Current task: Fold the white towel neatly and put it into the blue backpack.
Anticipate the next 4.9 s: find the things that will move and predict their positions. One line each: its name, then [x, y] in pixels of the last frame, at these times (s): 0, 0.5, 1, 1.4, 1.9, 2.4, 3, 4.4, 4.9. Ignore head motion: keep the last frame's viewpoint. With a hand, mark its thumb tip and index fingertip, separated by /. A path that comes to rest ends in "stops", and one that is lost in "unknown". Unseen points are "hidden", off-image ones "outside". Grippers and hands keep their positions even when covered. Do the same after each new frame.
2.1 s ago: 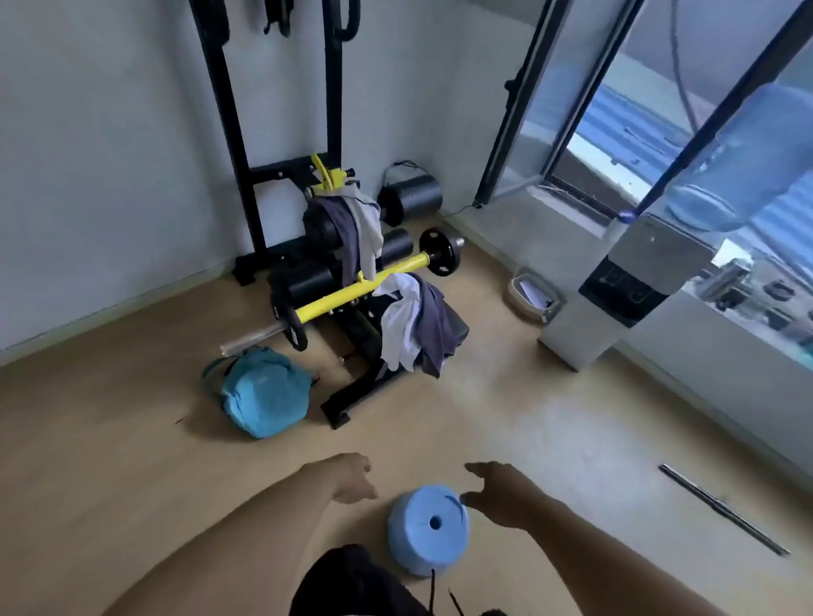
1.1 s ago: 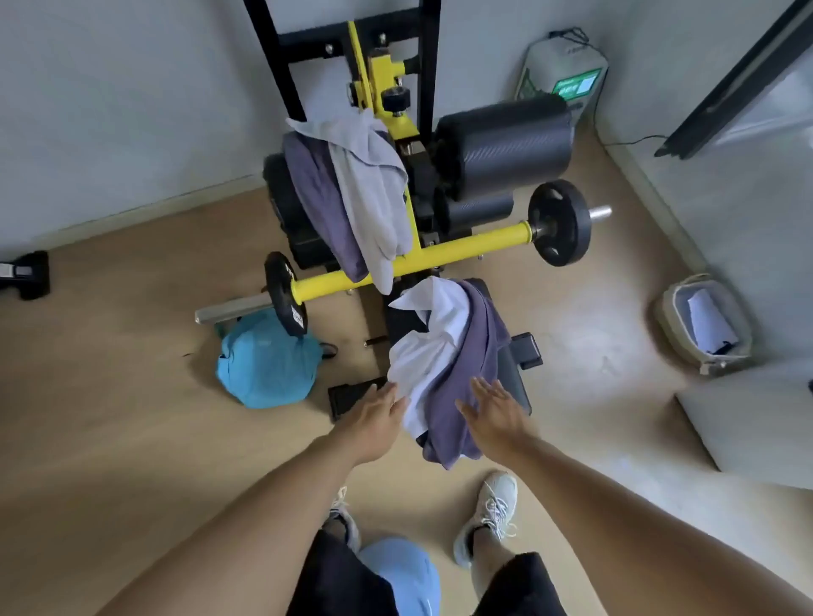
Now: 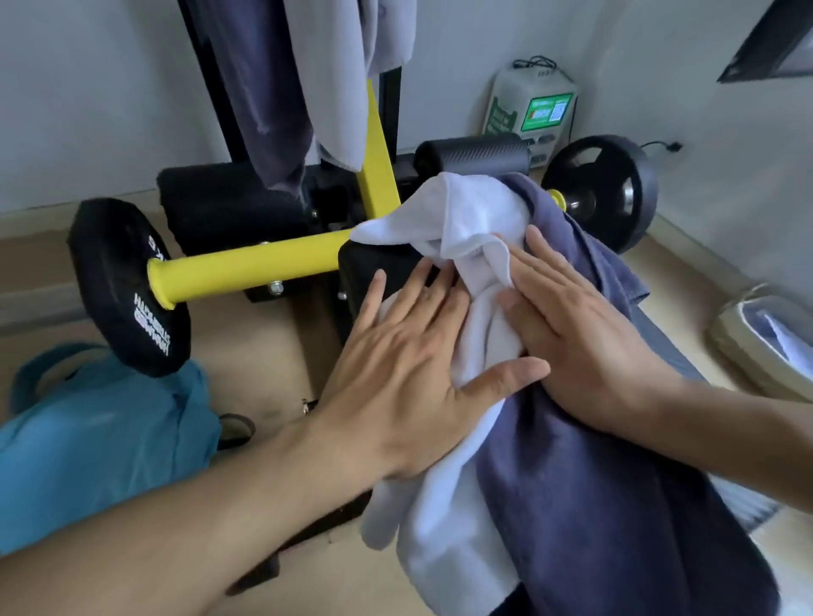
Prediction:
white towel: [483, 337] [483, 337] [458, 348] [442, 341] [378, 287] [492, 301] [384, 346] [592, 403] [527, 388]
purple towel: [603, 470] [603, 470] [590, 475] [600, 459] [627, 459] hidden hidden hidden hidden
left hand: [534, 356]/[479, 260] [493, 362]/[452, 280] [505, 350]/[476, 203] [455, 236]/[441, 246] [362, 152]/[336, 141] [583, 94]/[501, 94] [148, 26]/[215, 12] [576, 172]/[440, 84] [460, 356]/[454, 357]
right hand: [504, 288]/[479, 240] [528, 287]/[496, 263] [537, 266]/[555, 229] [649, 290]/[615, 251] [564, 298]/[557, 247] [720, 86]/[538, 142] [485, 452]/[431, 376] [774, 301]/[701, 257] [579, 314]/[561, 255]

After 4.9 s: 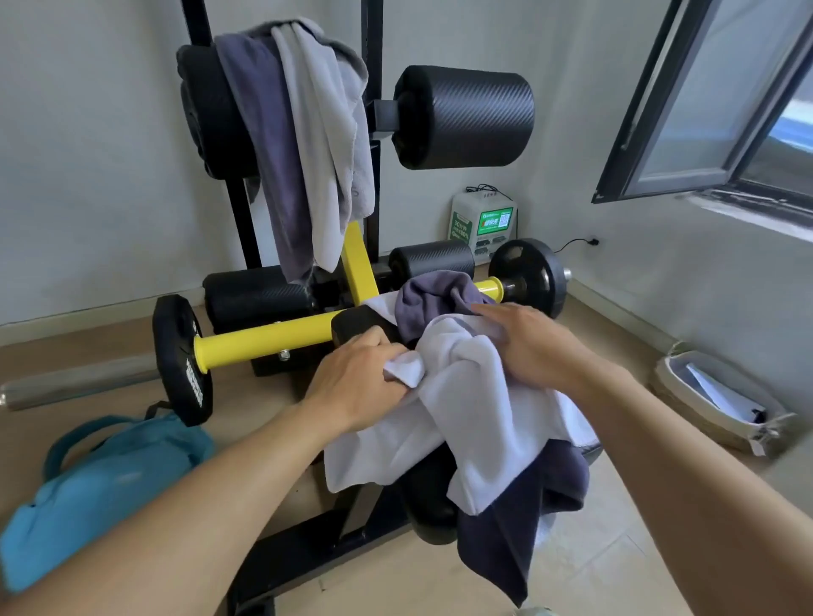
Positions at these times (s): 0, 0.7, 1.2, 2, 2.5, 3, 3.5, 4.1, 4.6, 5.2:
white towel: [460, 400] [446, 391] [418, 393] [425, 391] [417, 390] [426, 392] [430, 404] [433, 401] [428, 404] [359, 390]
left hand: [406, 370]/[404, 373] [352, 263]/[347, 310] [401, 256]/[389, 308] [399, 309]/[414, 312] [358, 282]/[368, 284] [393, 300]/[408, 302] [404, 302]/[425, 301] [399, 294]/[424, 297] [423, 311]/[432, 304] [285, 240]/[296, 259]
right hand: [476, 342]/[467, 310] [557, 320]/[525, 305] [454, 313]/[434, 294] [446, 277]/[446, 289] [426, 295]/[435, 300] [448, 285]/[440, 283] [414, 298]/[426, 298] [423, 296]/[428, 298] [428, 292]/[429, 293] [401, 376]/[445, 367]

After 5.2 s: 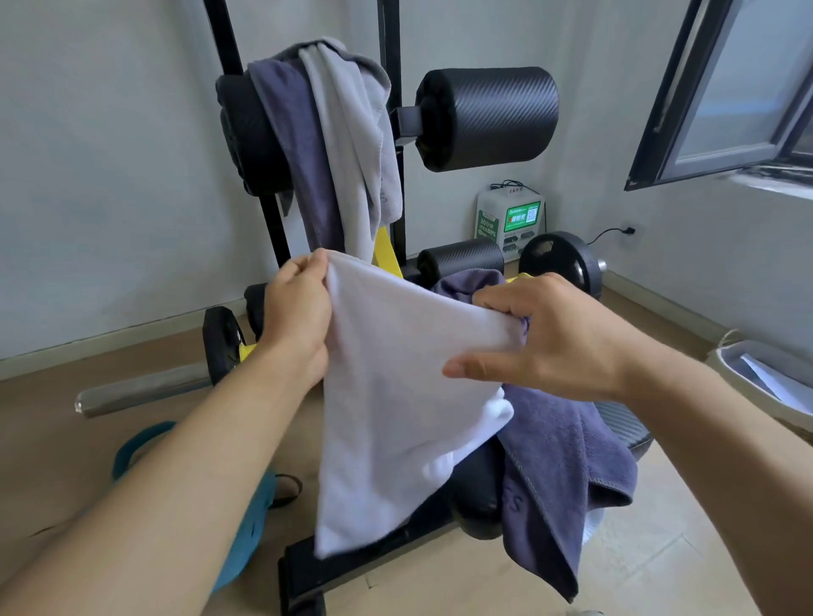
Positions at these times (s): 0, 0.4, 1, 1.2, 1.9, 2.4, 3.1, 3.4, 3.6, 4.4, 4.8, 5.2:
white towel: [400, 387] [369, 379] [364, 382] [371, 396] [405, 408] [455, 500] [437, 448] [445, 429] [445, 437] [431, 416] [439, 432] [496, 380]
left hand: [322, 248]/[334, 266] [238, 256]/[255, 267] [261, 271]/[267, 287] [269, 268]/[277, 278] [391, 297]/[389, 307] [409, 332]/[408, 333] [433, 318]/[435, 321] [420, 305]/[431, 319] [421, 302]/[434, 318] [408, 298]/[407, 309] [439, 309]/[439, 311] [451, 401]/[457, 385]
right hand: [441, 372]/[484, 361] [431, 382]/[458, 356] [462, 336]/[512, 325] [464, 393]/[465, 375] [453, 321]/[454, 315] [467, 411]/[454, 406] [429, 318]/[440, 322] [436, 328]/[453, 325] [438, 335]/[457, 330] [459, 349]/[524, 349] [430, 367]/[479, 366] [554, 257]/[532, 273]

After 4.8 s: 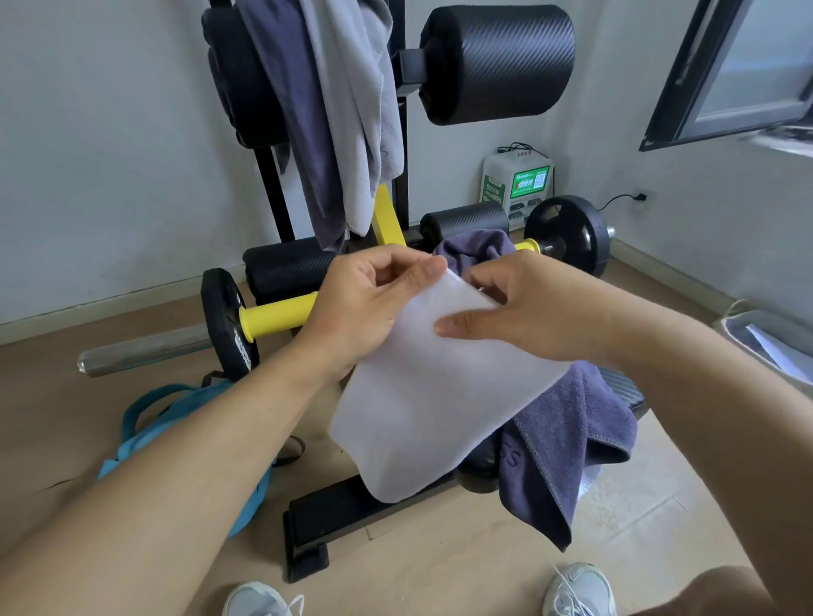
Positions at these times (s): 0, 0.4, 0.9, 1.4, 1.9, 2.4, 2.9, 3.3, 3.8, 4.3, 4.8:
white towel: [438, 387] [498, 336] [523, 302] [563, 314] [566, 319] [468, 374] [490, 351] [477, 344] [464, 308] [466, 306] [489, 304]
left hand: [440, 262]/[440, 265] [451, 355]/[458, 343] [397, 282]/[396, 275] [415, 306]/[406, 290] [560, 415]/[564, 342] [392, 300]/[413, 322] [421, 325]/[421, 328] [435, 312]/[418, 261] [433, 268]/[440, 263] [440, 293]/[447, 289] [452, 306]/[426, 263]
right hand: [430, 322]/[481, 322] [564, 205]/[540, 223] [606, 252]/[592, 259] [645, 255]/[636, 261] [582, 242]/[577, 244] [455, 319]/[458, 329] [499, 308]/[538, 305] [470, 326]/[507, 312] [494, 277]/[473, 273] [491, 282]/[465, 285] [516, 287]/[498, 288]

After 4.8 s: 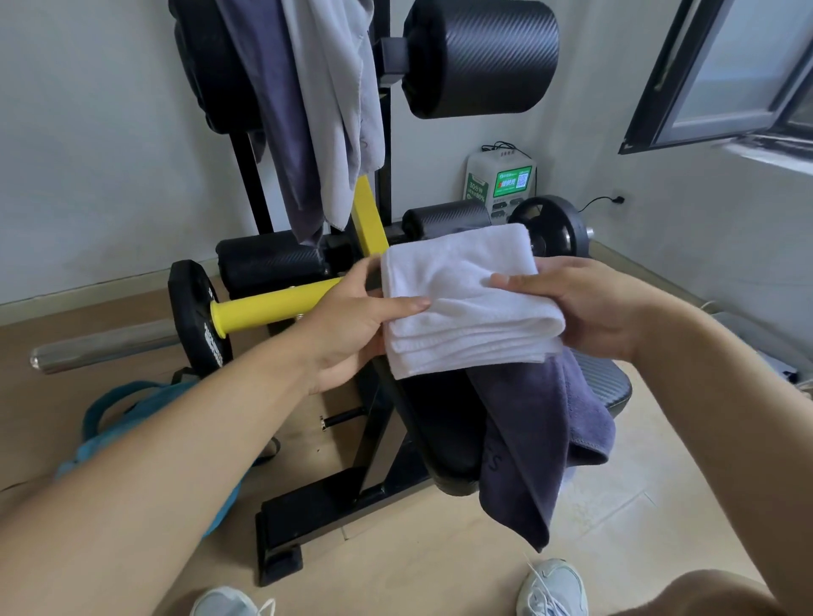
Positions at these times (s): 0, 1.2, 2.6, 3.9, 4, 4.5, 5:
white towel: [467, 302] [485, 319] [476, 320] [467, 333] [454, 338] [467, 345] [427, 355]
left hand: [430, 303]/[404, 258] [479, 384]/[486, 306] [463, 330]/[460, 332] [455, 354]/[455, 310] [452, 356]/[453, 314] [442, 337]/[434, 314] [403, 302]/[405, 316]
right hand: [495, 285]/[478, 285] [534, 346]/[495, 307] [499, 333]/[513, 314] [470, 354]/[454, 276] [456, 376]/[439, 290] [453, 333]/[435, 292] [409, 331]/[395, 281]

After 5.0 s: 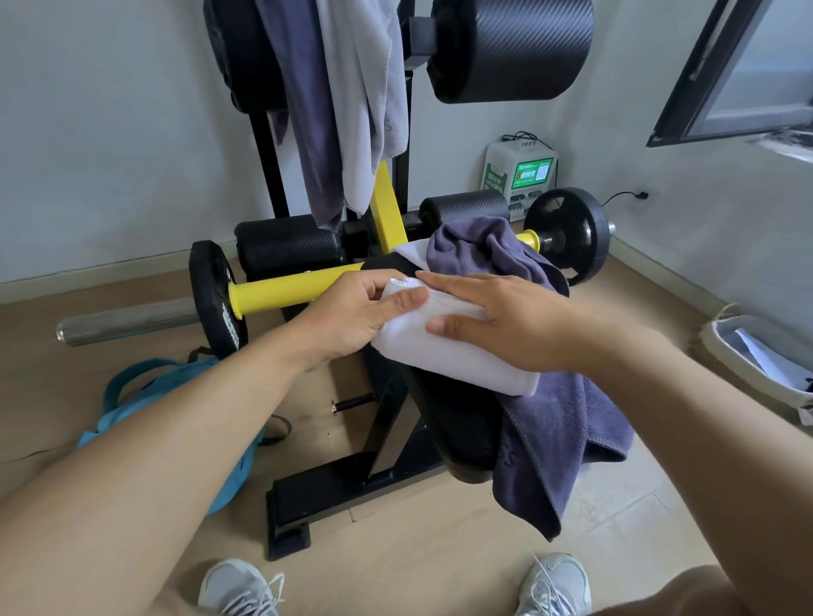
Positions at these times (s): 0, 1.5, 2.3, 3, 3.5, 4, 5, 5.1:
white towel: [447, 343] [288, 447] hidden hidden hidden [295, 280] [391, 287] [392, 283]
blue backpack: [159, 406] [164, 426] [131, 455] hidden hidden [231, 490] [279, 457] [274, 449]
left hand: [426, 288]/[426, 303] [250, 426]/[235, 404] [61, 434]/[66, 440] unknown
right hand: [430, 317]/[418, 267] [280, 422]/[297, 404] unknown

